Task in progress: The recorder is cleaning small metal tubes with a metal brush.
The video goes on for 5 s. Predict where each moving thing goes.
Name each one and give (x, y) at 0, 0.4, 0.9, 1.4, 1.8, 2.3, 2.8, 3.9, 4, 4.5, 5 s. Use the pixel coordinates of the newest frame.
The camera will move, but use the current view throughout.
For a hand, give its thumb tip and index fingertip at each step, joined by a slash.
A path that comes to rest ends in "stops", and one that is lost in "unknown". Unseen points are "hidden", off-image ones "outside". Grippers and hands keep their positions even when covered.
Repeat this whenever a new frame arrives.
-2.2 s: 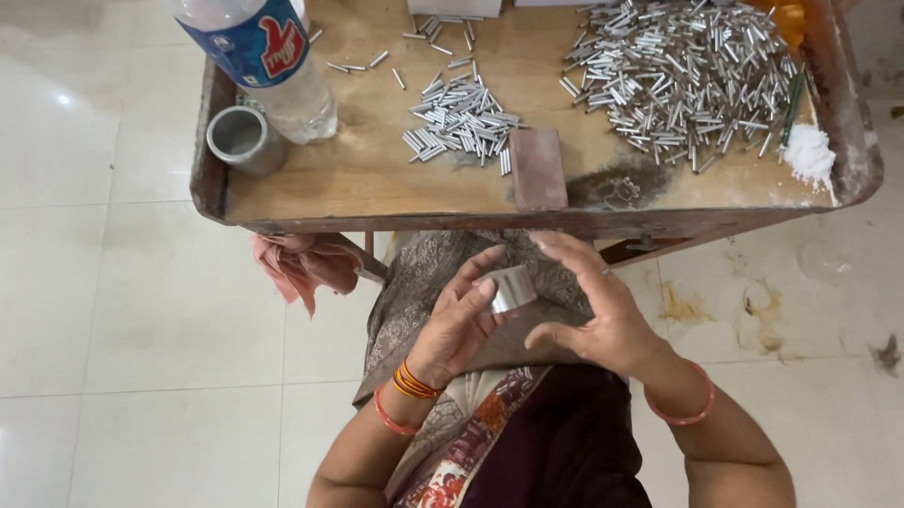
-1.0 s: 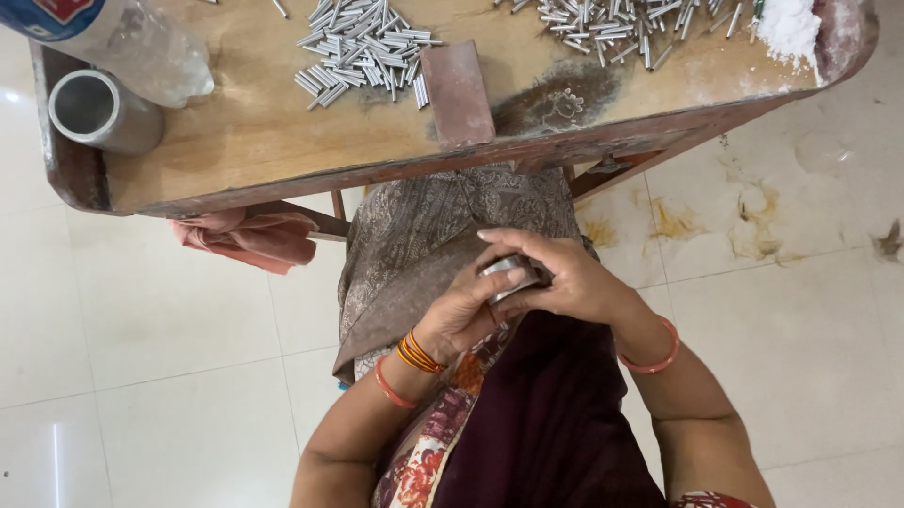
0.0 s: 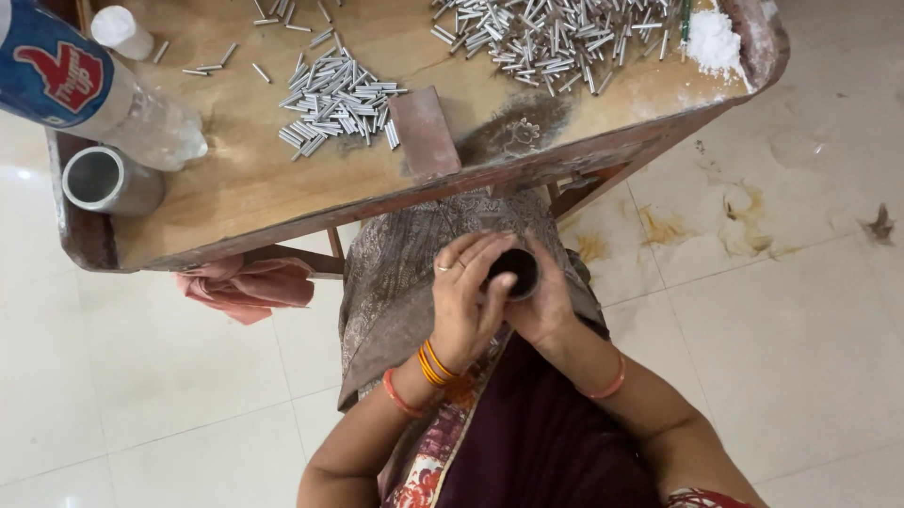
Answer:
shiny metal ring sleeve: (511, 275) (514, 275) (538, 290) hidden hidden hidden hidden hidden hidden hidden hidden
bundle of brown bristles: (513, 271) (513, 275) (620, 228) (535, 145) (485, 126) (465, 132) stops
left hand: (522, 287)/(507, 234) (504, 262)/(515, 246) (529, 279)/(524, 251) (434, 129)/(427, 87) (398, 87)/(427, 39) (379, 99)/(410, 41) (376, 95)/(405, 35) (379, 71)/(410, 30) (380, 68)/(411, 30) (380, 48)/(409, 20) (377, 45)/(402, 16)
right hand: (532, 232)/(498, 244) (526, 235)/(500, 236) (643, 198)/(627, 200) (555, 96)/(539, 107) (512, 77)/(490, 83) (533, 88)/(469, 64) (537, 81)/(469, 54) (528, 79)/(464, 51) (520, 78)/(461, 48) (537, 74)/(478, 45) (540, 77)/(480, 41)

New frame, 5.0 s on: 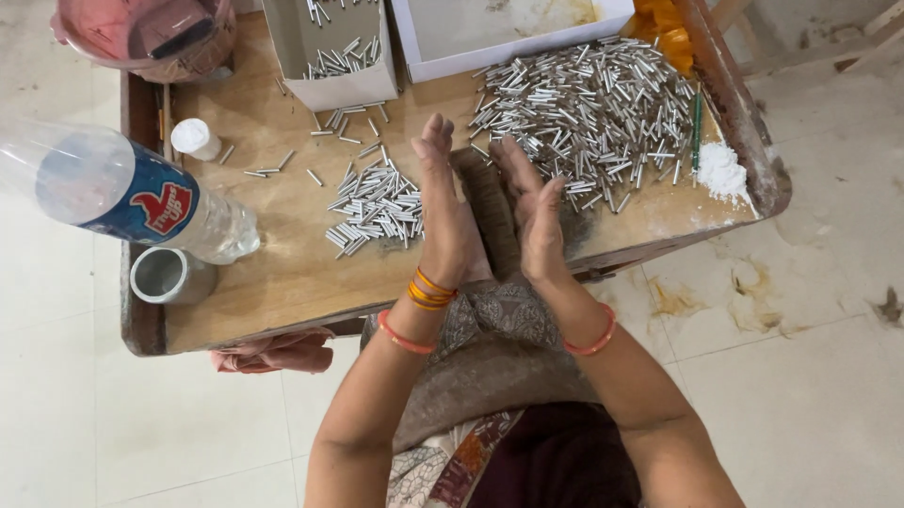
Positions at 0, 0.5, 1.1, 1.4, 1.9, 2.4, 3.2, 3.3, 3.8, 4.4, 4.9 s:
left hand: (415, 149)/(435, 115) (508, 277)/(454, 204) (508, 287)/(442, 210) (492, 293)/(434, 215) (497, 286)/(427, 213) (500, 285)/(426, 215) (498, 261)/(495, 234) (498, 259)/(492, 239) (500, 281)/(487, 232) (519, 311)/(492, 256) (486, 311)/(475, 279)
right hand: (566, 182)/(507, 137) (564, 186)/(506, 142) (553, 201)/(503, 147) (522, 262)/(515, 226) (529, 247)/(516, 206) (544, 248)/(516, 191) (510, 259)/(503, 240) (510, 260)/(507, 243) (545, 270)/(547, 251) (529, 303)/(527, 287) (501, 323)/(498, 310)

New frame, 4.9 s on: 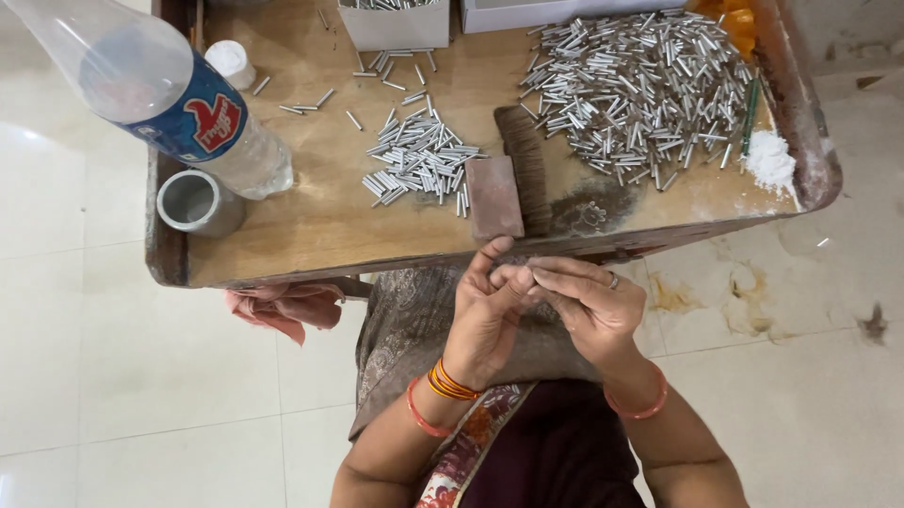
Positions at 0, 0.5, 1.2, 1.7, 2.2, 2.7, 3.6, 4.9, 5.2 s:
small silver metal tube: hidden hidden (520, 260) (531, 283) (524, 281) (518, 284) hidden hidden hidden
left hand: (523, 273)/(511, 242) (451, 204)/(443, 198) (504, 269)/(501, 260) (524, 288)/(482, 247) (508, 280)/(462, 254) (505, 286)/(453, 248) (494, 284)/(459, 248) (514, 241)/(518, 213) (540, 237)/(541, 207)
right hand: (539, 286)/(541, 271) (577, 227)/(578, 226) (560, 264)/(558, 263) (550, 279)/(548, 275) (540, 287)/(539, 272) (532, 289)/(532, 276) (509, 307)/(506, 266) (555, 249)/(559, 230) (551, 238)/(551, 219)

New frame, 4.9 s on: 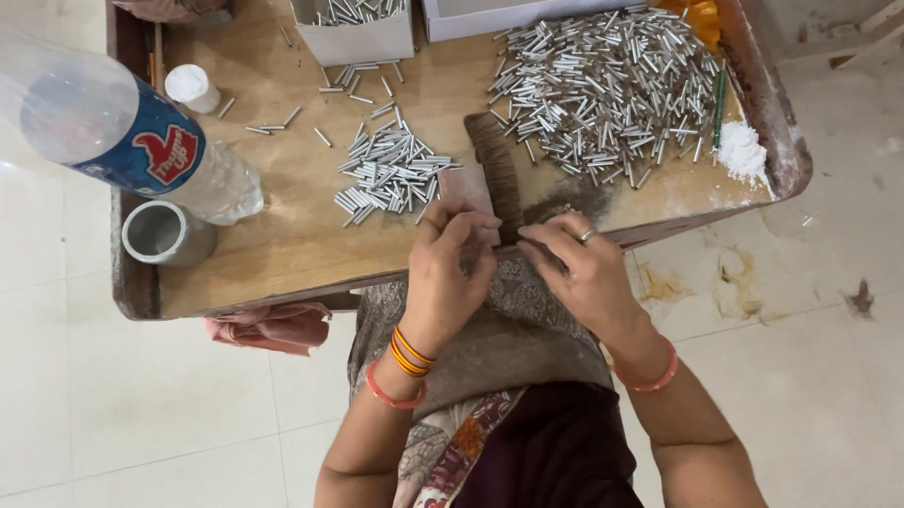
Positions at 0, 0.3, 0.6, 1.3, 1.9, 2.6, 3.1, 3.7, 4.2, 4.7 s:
small silver metal tube: hidden hidden hidden hidden hidden hidden (503, 277) (497, 280) (488, 289) (484, 296)
left hand: (481, 246)/(482, 217) (508, 239)/(507, 209) (508, 235)/(503, 217) (491, 278)/(480, 263) (495, 283)/(473, 247) (424, 218)/(417, 219) (496, 283)/(463, 252) (482, 277)/(440, 262) (481, 289)/(430, 262) (479, 293)/(429, 269)
right hand: (524, 250)/(526, 231) (520, 238)/(517, 219) (518, 237)/(522, 219) (548, 243)/(553, 233) (503, 308)/(511, 283) (554, 227)/(554, 225) (523, 272)/(520, 269) (510, 293)/(508, 251) (502, 297)/(499, 285) (499, 305)/(496, 293)

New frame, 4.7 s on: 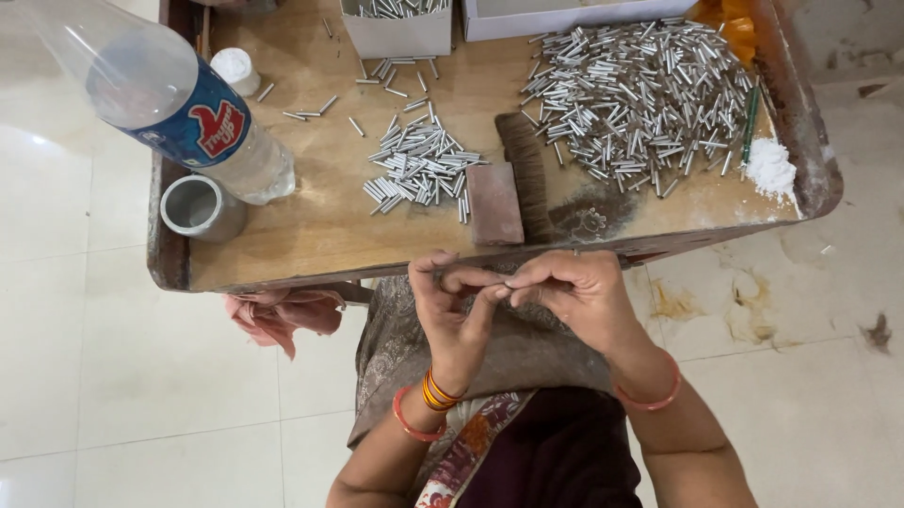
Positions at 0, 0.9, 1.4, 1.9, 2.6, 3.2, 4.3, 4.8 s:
left hand: (501, 283)/(454, 256) (501, 266)/(470, 237) (520, 244)/(502, 199) (525, 228)/(530, 200) (527, 228)/(519, 197) (543, 274)/(514, 225) (429, 199)/(429, 192) (513, 278)/(474, 242)
right hand: (520, 295)/(518, 282) (557, 218)/(569, 189) (580, 222)/(570, 173) (540, 229)/(539, 209) (568, 235)/(571, 214) (553, 278)/(554, 270) (570, 224)/(572, 221) (543, 270)/(541, 265)

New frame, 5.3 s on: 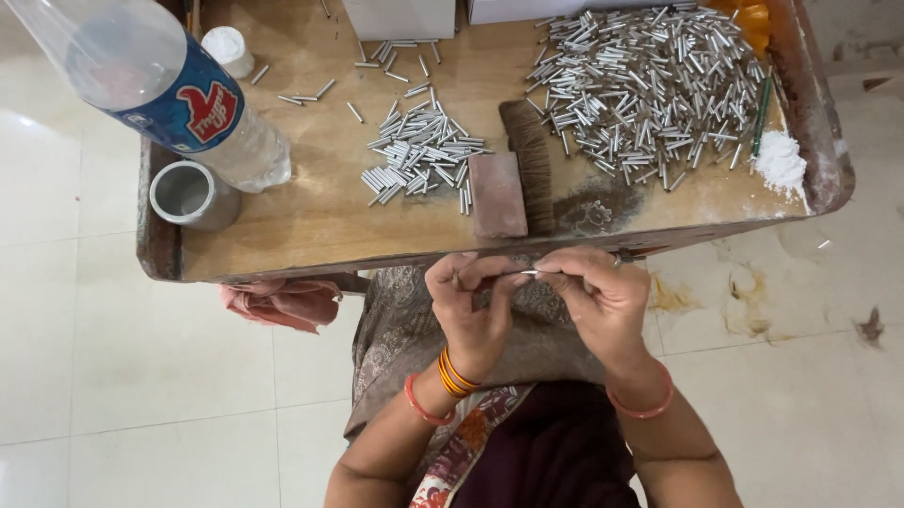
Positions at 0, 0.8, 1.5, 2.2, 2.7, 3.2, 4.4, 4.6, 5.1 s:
left hand: (514, 272)/(470, 258) (513, 280)/(463, 249) (546, 235)/(518, 184) (540, 209)/(536, 191) (543, 231)/(530, 175) (550, 270)/(521, 214) (458, 202)/(457, 195) (528, 265)/(530, 249) (528, 268)/(476, 234)
right hand: (541, 271)/(545, 262) (539, 283)/(532, 274) (594, 211)/(606, 153) (550, 211)/(555, 193) (582, 239)/(585, 213) (561, 271)/(565, 254) (578, 227)/(577, 223) (567, 255)/(562, 253) (548, 260)/(550, 257)

